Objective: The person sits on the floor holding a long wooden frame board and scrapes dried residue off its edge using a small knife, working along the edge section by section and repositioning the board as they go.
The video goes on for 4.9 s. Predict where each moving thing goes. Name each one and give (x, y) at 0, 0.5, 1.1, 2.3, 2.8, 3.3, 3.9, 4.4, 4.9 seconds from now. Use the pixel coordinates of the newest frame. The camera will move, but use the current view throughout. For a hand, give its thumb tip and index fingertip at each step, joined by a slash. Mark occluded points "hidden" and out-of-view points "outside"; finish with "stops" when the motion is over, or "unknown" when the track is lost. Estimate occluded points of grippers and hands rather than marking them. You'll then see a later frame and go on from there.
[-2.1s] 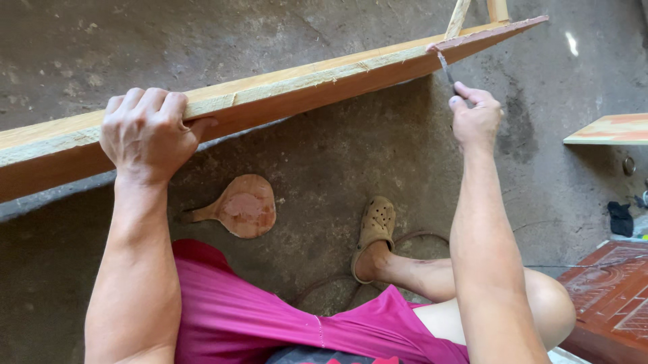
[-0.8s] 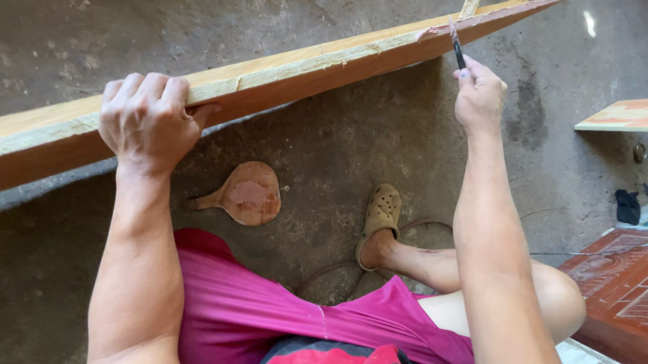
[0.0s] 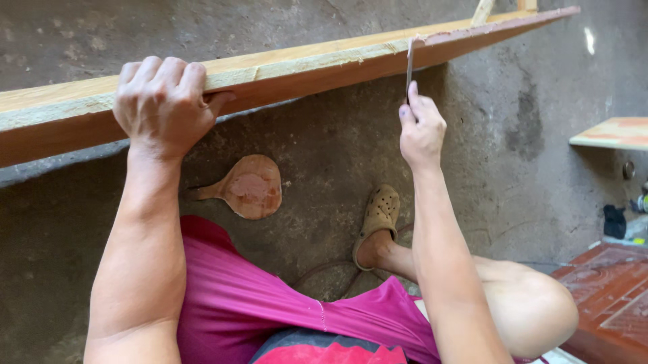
small knife: (409, 69) (406, 65) (411, 70) (372, 74) (374, 77) (367, 68) (339, 79) (328, 94) (338, 86)
long wooden frame board: (299, 73) (297, 75) (298, 73) (293, 75) (286, 76) (282, 76) (280, 76) (271, 77) (269, 77)
left hand: (224, 102)/(194, 89) (226, 98)/(200, 88) (231, 95)/(202, 89) (229, 96)/(204, 85) (230, 91)/(206, 84) (240, 90)/(210, 82) (240, 91)/(211, 83) (244, 93)/(214, 81) (244, 88)/(217, 75)
right hand: (407, 106)/(413, 81) (418, 95)/(417, 79) (425, 104)/(426, 84) (389, 107)/(387, 91) (393, 113)/(391, 93) (380, 103)/(377, 81) (360, 117)/(354, 95) (350, 130)/(342, 105) (352, 118)/(344, 88)

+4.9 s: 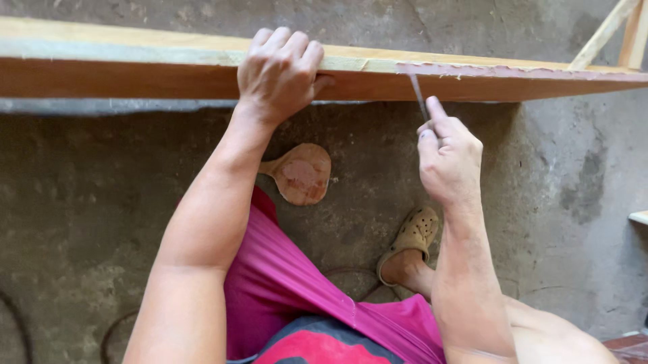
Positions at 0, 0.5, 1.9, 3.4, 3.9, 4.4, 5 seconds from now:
small knife: (419, 97) (439, 90) (487, 96) (514, 99) (511, 95) (537, 94) (505, 98)
long wooden frame board: (354, 74) (353, 74) (370, 76) (376, 76) stops
left hand: (327, 79)/(309, 60) (329, 79)/(309, 62) (317, 82)/(294, 68) (314, 83)/(291, 70) (316, 80)/(294, 67) stops
right hand: (424, 131)/(425, 100) (442, 125)/(445, 99) (479, 114)/(465, 112) (510, 137)/(516, 113) (517, 133)/(522, 115) (532, 127)/(543, 108) (497, 133)/(512, 106)

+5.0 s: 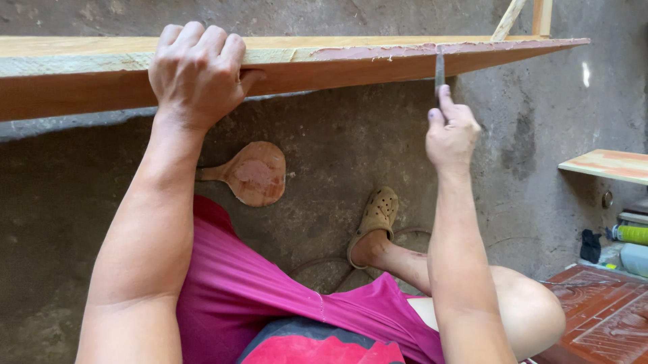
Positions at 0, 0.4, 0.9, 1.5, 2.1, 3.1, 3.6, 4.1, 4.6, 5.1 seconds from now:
small knife: (439, 73) (425, 68) (436, 66) (426, 75) (412, 72) (439, 68) (406, 69) (416, 69) (426, 74) (416, 70)
right hand: (438, 107)/(447, 80) (439, 101)/(440, 81) (440, 101)/(444, 81) (429, 109)/(430, 85) (427, 106)/(427, 88) (450, 100)/(448, 84) (420, 110)/(419, 90) (430, 103)/(424, 82) (432, 106)/(437, 83) (426, 104)/(427, 80)

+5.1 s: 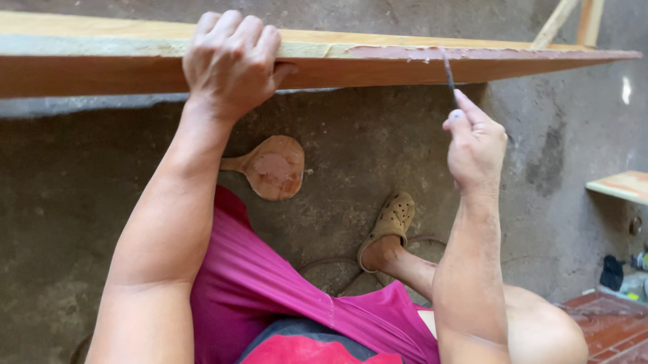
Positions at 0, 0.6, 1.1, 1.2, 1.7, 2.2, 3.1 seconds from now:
small knife: (449, 74) (445, 73) (443, 76) (442, 77) (477, 79) (425, 78) (410, 78)
left hand: (287, 66)/(261, 53) (281, 70)/(260, 53) (276, 73)/(259, 55) (276, 74)/(258, 55) (280, 71)/(261, 54) (284, 68)/(263, 51) (287, 65)/(263, 51)
right hand: (455, 110)/(459, 86) (459, 105)/(454, 84) (443, 113)/(450, 88) (455, 115)/(456, 92) (475, 114)/(477, 89) (435, 112)/(439, 87) (430, 115)/(428, 93)

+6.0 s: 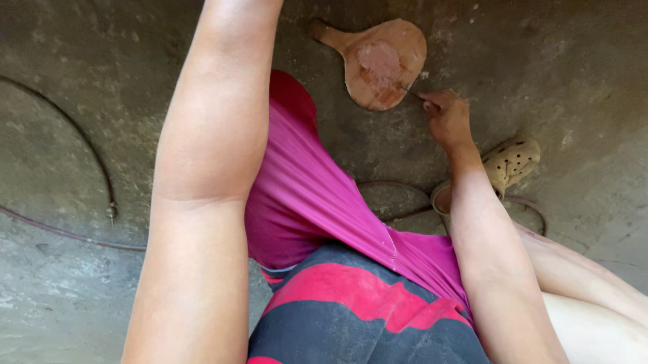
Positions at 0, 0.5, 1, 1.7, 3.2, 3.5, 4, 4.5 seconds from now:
small knife: (413, 94) (416, 96) (475, 32) outside outside outside outside outside
right hand: (425, 100)/(421, 89) (419, 100)/(413, 88) (485, 61)/(485, 46) (601, 35)/outside (517, 0)/outside outside outside outside

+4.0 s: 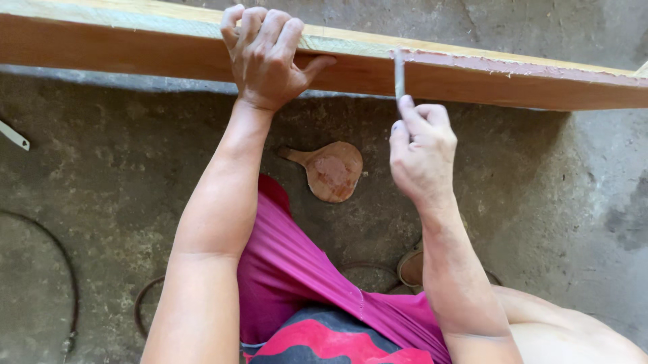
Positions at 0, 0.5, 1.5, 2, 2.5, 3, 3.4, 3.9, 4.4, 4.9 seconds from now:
small knife: (399, 78) (390, 77) (375, 81) (370, 73) (392, 73) (420, 66) (439, 80) (444, 65) (410, 77) (424, 82)
left hand: (329, 59)/(296, 35) (334, 59)/(299, 33) (336, 57)/(302, 33) (339, 55)/(303, 31) (343, 54)/(308, 28) (336, 57)/(311, 24) (333, 60)/(302, 34) (326, 61)/(299, 32) stops
right hand: (409, 122)/(410, 97) (406, 120)/(405, 98) (383, 123)/(385, 94) (385, 113)/(385, 91) (390, 114)/(393, 88) (407, 114)/(418, 84) (432, 120)/(435, 95) (431, 118)/(444, 89) (411, 119)/(416, 97) (421, 127)/(429, 101)

